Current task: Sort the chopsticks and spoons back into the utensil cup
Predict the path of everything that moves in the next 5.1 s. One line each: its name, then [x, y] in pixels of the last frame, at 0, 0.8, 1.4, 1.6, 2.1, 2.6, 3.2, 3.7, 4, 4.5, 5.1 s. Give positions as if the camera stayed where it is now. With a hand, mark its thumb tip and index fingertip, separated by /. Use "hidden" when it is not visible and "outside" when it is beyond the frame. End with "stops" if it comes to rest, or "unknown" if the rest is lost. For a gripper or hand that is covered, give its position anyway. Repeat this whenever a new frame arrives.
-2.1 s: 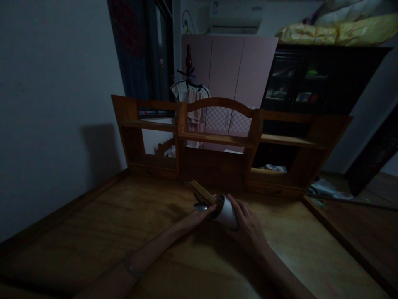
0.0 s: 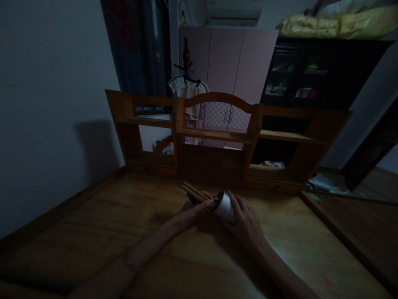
bunch of chopsticks and spoons: [198, 195] [198, 196] [198, 197] [198, 196] [197, 196] [197, 196] [198, 195] [197, 196] [197, 196] [192, 196] [184, 197]
left hand: [211, 201]/[212, 200] [212, 202]/[212, 200] [213, 203]/[215, 194] [212, 203]/[215, 198] [213, 203]/[213, 198] [213, 202]/[214, 199] [206, 194]/[208, 195] [197, 189]/[198, 190] [196, 190]/[196, 190] [191, 188]/[193, 186] [185, 182]/[188, 182]

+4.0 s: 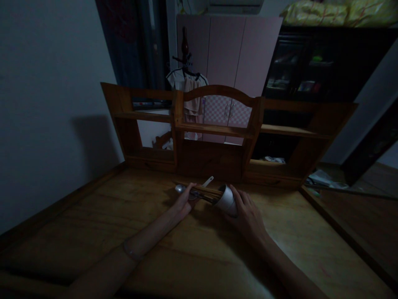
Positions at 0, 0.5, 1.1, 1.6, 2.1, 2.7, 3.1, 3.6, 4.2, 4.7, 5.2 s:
bunch of chopsticks and spoons: [197, 191] [192, 191] [184, 192] [173, 177] [175, 176] [179, 177] [179, 178] [181, 180] stops
left hand: [196, 185]/[196, 185] [191, 183]/[193, 181] [185, 177]/[188, 177] [178, 163]/[183, 166] [183, 167]/[187, 169] [187, 169]/[190, 172] [189, 173]/[189, 172] [192, 175]/[192, 174] [194, 175]/[193, 175] [192, 175]/[190, 175] [189, 173]/[188, 177]

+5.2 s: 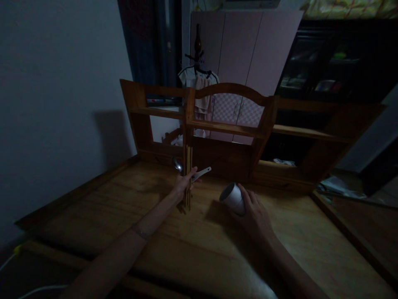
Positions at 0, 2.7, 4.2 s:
left hand: [197, 169]/[196, 173] [189, 174]/[188, 173] [191, 167]/[191, 170]

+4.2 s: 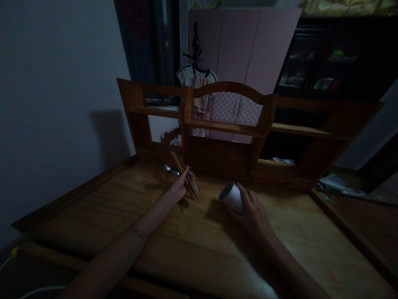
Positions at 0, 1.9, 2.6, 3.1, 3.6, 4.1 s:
left hand: [190, 166]/[190, 169] [186, 165]/[188, 175] [179, 164]/[186, 176] [181, 164]/[185, 176] stops

